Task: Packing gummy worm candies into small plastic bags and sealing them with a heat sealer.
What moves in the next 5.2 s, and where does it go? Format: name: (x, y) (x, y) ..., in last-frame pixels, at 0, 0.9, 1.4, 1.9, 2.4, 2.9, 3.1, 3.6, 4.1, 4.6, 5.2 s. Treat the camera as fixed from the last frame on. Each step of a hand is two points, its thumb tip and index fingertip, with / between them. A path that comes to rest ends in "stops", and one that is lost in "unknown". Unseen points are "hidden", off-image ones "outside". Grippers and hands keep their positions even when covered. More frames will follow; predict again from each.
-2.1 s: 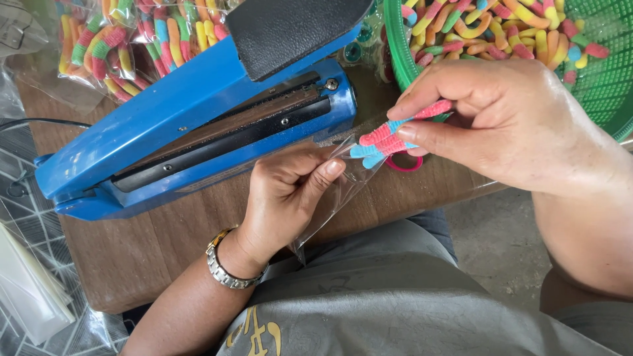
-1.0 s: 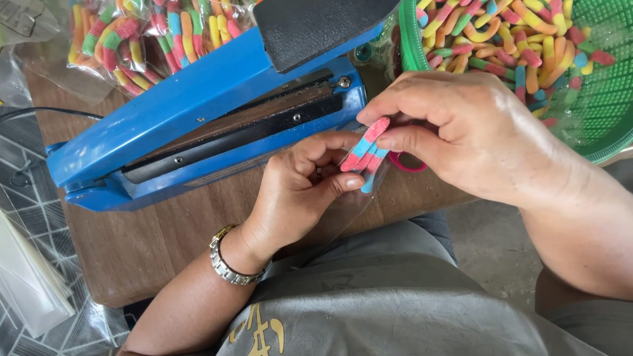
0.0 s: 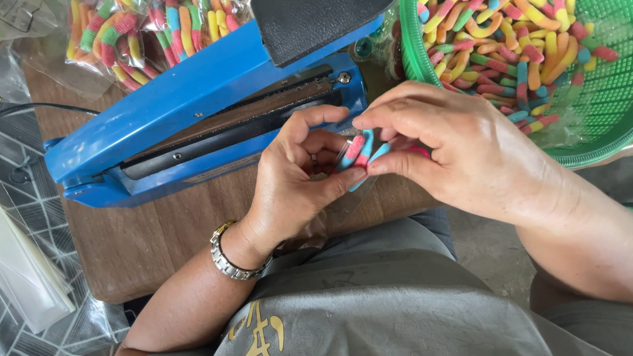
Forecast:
bunch of three pink and blue gummy worms: (362, 155) (361, 158) (357, 165) (361, 169) (368, 170) (383, 178) (379, 193) (356, 195) (346, 207) (369, 188) (266, 147)
small clear plastic bag: (348, 182) (354, 168) (355, 169) (379, 156) (385, 139) (382, 162) (374, 175) (347, 173) (349, 180) (369, 161) (257, 136)
left hand: (365, 176)/(344, 117) (371, 195)/(371, 145) (370, 196)/(373, 158) (376, 196)/(375, 153) (375, 193)/(377, 177) (378, 221)/(379, 193) (372, 196)/(381, 161) (362, 172)/(354, 178) (357, 176)/(332, 150) (374, 211)/(376, 204) (277, 165)/(296, 171)
right hand: (372, 167)/(358, 127) (370, 131)/(384, 131) (366, 148)/(379, 144) (427, 137)/(464, 126) (405, 152)/(448, 78) (387, 136)/(408, 142) (367, 180)/(369, 170) (345, 152)/(368, 155) (345, 150)/(355, 143) (372, 138)/(389, 133) (265, 180)/(248, 98)

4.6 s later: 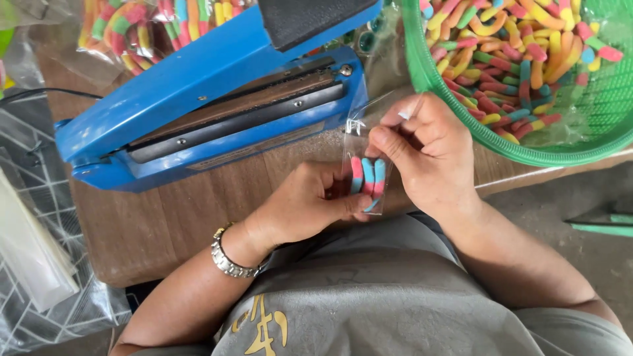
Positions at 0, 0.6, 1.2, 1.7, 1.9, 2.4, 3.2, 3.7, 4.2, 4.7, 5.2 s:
bunch of three pink and blue gummy worms: (368, 180) (268, 137) (269, 139) (267, 143) stops
small clear plastic bag: (369, 153) (259, 125) (264, 129) (266, 139) (265, 139) (266, 144) (265, 143) (266, 144) (267, 142) (261, 139) (260, 134)
blue heat sealer arm with black handle: (220, 66) (220, 66) (201, 69) (229, 97) (230, 97) (228, 99) (229, 99) (229, 100) (229, 99) (230, 89) (225, 63)
left hand: (372, 204)/(374, 197) (279, 155)/(297, 163) (272, 150)/(292, 169) (270, 152)/(290, 164) (281, 164)/(293, 179) (288, 183)/(308, 172) (288, 186)/(310, 173) (288, 186)/(310, 175) (287, 185)/(310, 172) (282, 187)/(308, 169) (280, 177)/(297, 192)
right hand: (372, 131)/(389, 126) (265, 167)/(251, 88) (258, 102)/(267, 58) outside outside/(309, 9) (296, 8)/(299, 2) (300, 7)/(307, 12) (303, 7)/(309, 24) (299, 3)/(313, 23) outside/(324, 18) (320, 97)/(330, 69)

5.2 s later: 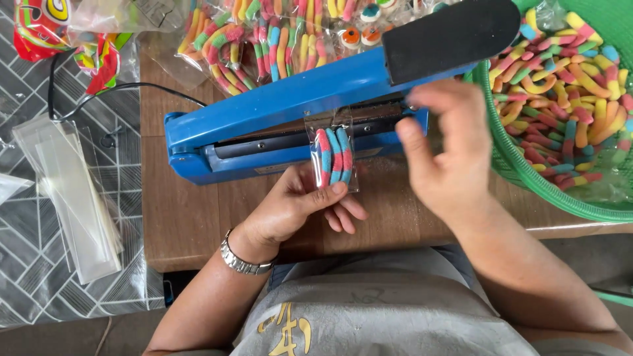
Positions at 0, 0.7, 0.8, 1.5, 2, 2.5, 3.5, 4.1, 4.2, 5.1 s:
bunch of three pink and blue gummy worms: (333, 156) (331, 156) (332, 156) (331, 155) (333, 156) (335, 160) (338, 171) stops
small clear plastic bag: (331, 146) (329, 148) (328, 148) (327, 147) (331, 147) (332, 151) (334, 158) stops
blue heat sealer arm with black handle: (331, 84) (331, 84) (331, 84) (331, 84) (331, 84) (331, 84) (313, 102) (302, 113) stops
left hand: (344, 186)/(354, 203) (341, 185)/(353, 196) (341, 185)/(355, 196) (341, 183)/(353, 197) (338, 179)/(348, 195) (338, 179)/(352, 190) (348, 192)/(356, 200) (347, 191)/(355, 204) (347, 192)/(355, 202) (348, 194)/(360, 189)
right hand: (405, 121)/(413, 100) (348, 173)/(339, 112) (346, 170)/(345, 113) (330, 172)/(317, 113) (354, 109)/(366, 113) (345, 114)/(353, 111) (360, 42)/(402, 32) (366, 59)/(389, 64) (366, 58)/(389, 67) (368, 61)/(399, 84)

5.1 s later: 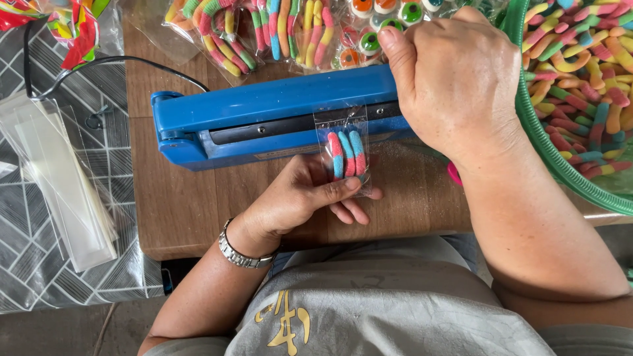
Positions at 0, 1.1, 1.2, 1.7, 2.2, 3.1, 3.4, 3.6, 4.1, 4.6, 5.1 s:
blue heat sealer arm with black handle: (309, 94) (308, 94) (308, 93) (311, 93) (329, 82) (349, 60) stops
left hand: (358, 183)/(371, 178) (359, 182)/(368, 187) (359, 182)/(367, 185) (358, 181)/(370, 181) (360, 185)/(369, 188) (360, 192)/(368, 188) (357, 189)/(364, 201) (360, 189)/(366, 198) (362, 188)/(371, 183) stops
right hand: (386, 31)/(419, 59) (386, 30)/(419, 62) (386, 30)/(421, 62) (387, 30)/(419, 63) (466, 7)/(459, 22) (336, 195)/(347, 99) (313, 194)/(316, 102) (324, 187)/(316, 101) (368, 88)/(384, 90) (364, 94)/(368, 94) (360, 95)/(368, 97)

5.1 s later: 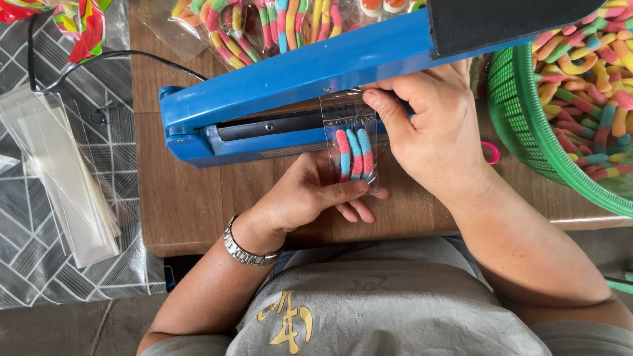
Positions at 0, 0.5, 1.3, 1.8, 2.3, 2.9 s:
bunch of three pink and blue gummy worms: (354, 155) (358, 162) (359, 168) (374, 200) (369, 218) (380, 229)
small clear plastic bag: (351, 139) (354, 144) (355, 147) (384, 150) (371, 157) (388, 188)
left hand: (366, 186)/(374, 178) (359, 198)/(376, 169) (361, 186)/(377, 184) (380, 197)/(379, 209) (374, 185)/(381, 180) (374, 168)/(381, 165)
right hand: (368, 91)/(375, 93) (381, 118)/(382, 87) (374, 99)/(377, 99) (383, 157)/(395, 118) (377, 171)/(388, 135) (393, 165)/(411, 159)

